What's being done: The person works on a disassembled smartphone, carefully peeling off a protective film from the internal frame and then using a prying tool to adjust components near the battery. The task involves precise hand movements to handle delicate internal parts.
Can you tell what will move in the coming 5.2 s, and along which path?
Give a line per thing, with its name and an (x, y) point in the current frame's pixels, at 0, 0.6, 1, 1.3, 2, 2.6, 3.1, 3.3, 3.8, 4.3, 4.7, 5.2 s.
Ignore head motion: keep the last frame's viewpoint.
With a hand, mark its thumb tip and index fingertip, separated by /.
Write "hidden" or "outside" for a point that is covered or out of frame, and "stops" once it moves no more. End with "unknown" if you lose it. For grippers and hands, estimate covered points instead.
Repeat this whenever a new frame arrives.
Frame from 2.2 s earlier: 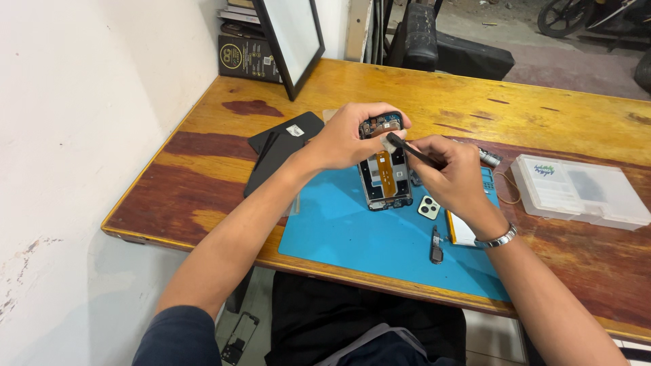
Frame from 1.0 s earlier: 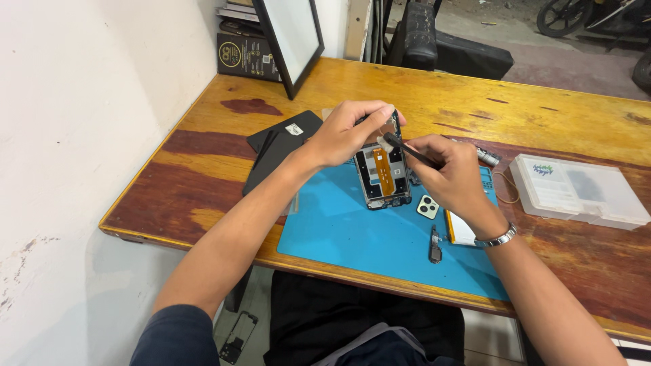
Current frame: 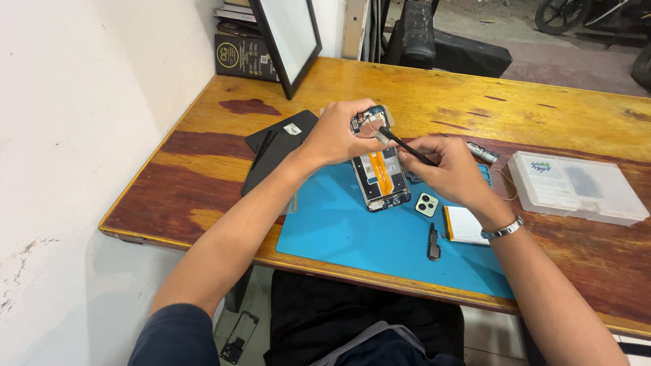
opened smartphone chassis: (378, 160) (377, 161) (353, 175) (352, 203) (376, 218) (377, 222) (376, 225) (374, 224) (375, 225) (374, 226) (371, 224) (378, 226)
black cleaning brush: (411, 149) (408, 157) (417, 146) (422, 169) (435, 183) stops
left hand: (391, 142)/(374, 126) (397, 133)/(374, 131) (363, 141)/(367, 136) (345, 179)/(342, 173) (360, 197)/(346, 190) (362, 201)/(350, 192) (354, 207)/(351, 186) (355, 209)/(350, 186) (356, 209)/(353, 186) (357, 210)/(353, 187) (355, 212)/(352, 187) (363, 212)/(359, 189)
right hand: (403, 159)/(399, 158) (403, 171)/(403, 181) (415, 160)/(426, 171) (430, 182)/(439, 169) (434, 261)/(417, 207) (376, 237)/(362, 203) (376, 237)/(364, 208) (373, 240)/(361, 210) (365, 243)/(358, 212) (356, 244)/(358, 216) (362, 250)/(361, 214) (366, 248)/(362, 214)

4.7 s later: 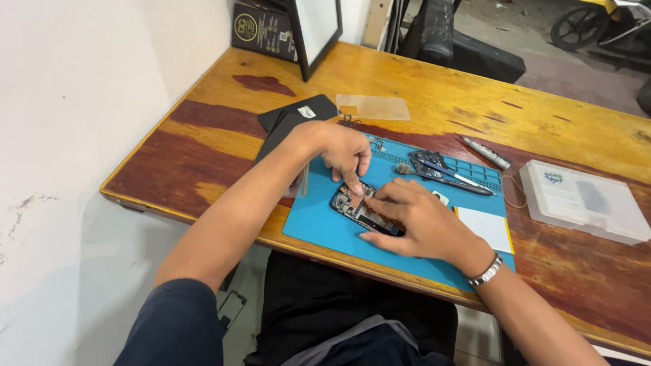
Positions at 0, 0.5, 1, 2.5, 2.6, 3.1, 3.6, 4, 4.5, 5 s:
white phone battery with yellow edges: (484, 230) (484, 230) (484, 230) (484, 230) (484, 230) (484, 230) (484, 230) (492, 220) (393, 202) (389, 211)
left hand: (362, 202)/(360, 177) (370, 203)/(367, 180) (367, 204)/(366, 182) (363, 209)/(360, 180) (363, 209)/(359, 180) (365, 207)/(365, 177) (365, 212)/(361, 175) (369, 203)/(351, 181) (385, 182)/(354, 183) (380, 183)/(348, 182)
right hand: (367, 240)/(368, 204) (370, 238)/(369, 205) (367, 242)/(369, 214) (367, 241)/(371, 210) (366, 242)/(370, 208) (366, 237)/(369, 205) (474, 244)/(474, 199) (480, 236)/(493, 215) (392, 226)/(396, 198) (382, 231)/(377, 186)

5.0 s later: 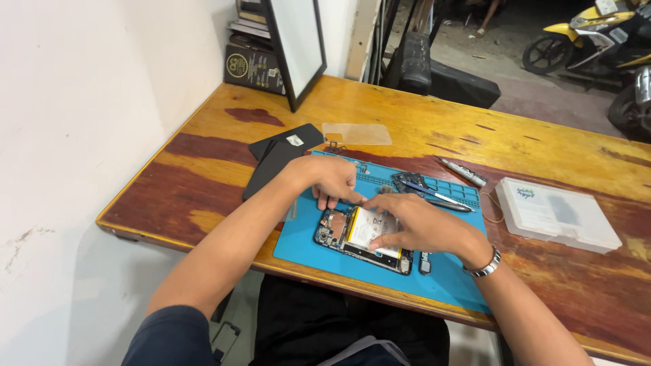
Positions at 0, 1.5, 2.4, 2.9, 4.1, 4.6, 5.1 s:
opened smartphone chassis: (363, 242) (360, 243) (360, 242) (361, 242) (361, 243) (364, 243) (394, 182)
white phone battery with yellow edges: (374, 233) (372, 243) (372, 244) (371, 245) (371, 245) (373, 245) (397, 195)
left hand: (368, 206)/(337, 206) (364, 204)/(336, 207) (363, 203)/(337, 207) (349, 199)/(339, 205) (359, 202)/(340, 207) (375, 196)/(348, 200) (402, 144)/(406, 157)
right hand: (371, 253)/(365, 209) (350, 264)/(346, 219) (351, 258)/(349, 226) (344, 260)/(348, 225) (348, 258)/(353, 219) (358, 262)/(356, 208) (385, 169)/(389, 163)

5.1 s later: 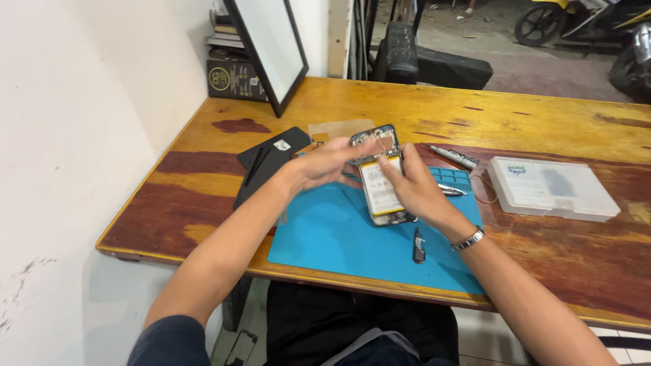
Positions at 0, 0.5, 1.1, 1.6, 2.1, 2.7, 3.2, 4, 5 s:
opened smartphone chassis: (384, 175) (356, 170) stops
white phone battery with yellow edges: (384, 187) (348, 180) (354, 181) stops
blue prying tool: (440, 187) (410, 177) (415, 178) (410, 160) (405, 164) (400, 167) (408, 157) (407, 152) (407, 151)
left hand: (384, 136)/(392, 149) (390, 156)/(392, 140) (385, 146)/(385, 127) (386, 144)/(385, 117) (387, 146)/(387, 132) (391, 150)/(387, 136) (386, 141)/(389, 139) (387, 146)/(387, 138) (391, 157)/(388, 142)
right hand: (374, 163)/(379, 156) (407, 186)/(407, 177) (405, 181)/(406, 175) (399, 159)/(400, 155) (386, 163)/(393, 165) (386, 169)/(392, 167) (382, 161)/(395, 159) (389, 155)/(394, 155) (395, 152)/(391, 156)

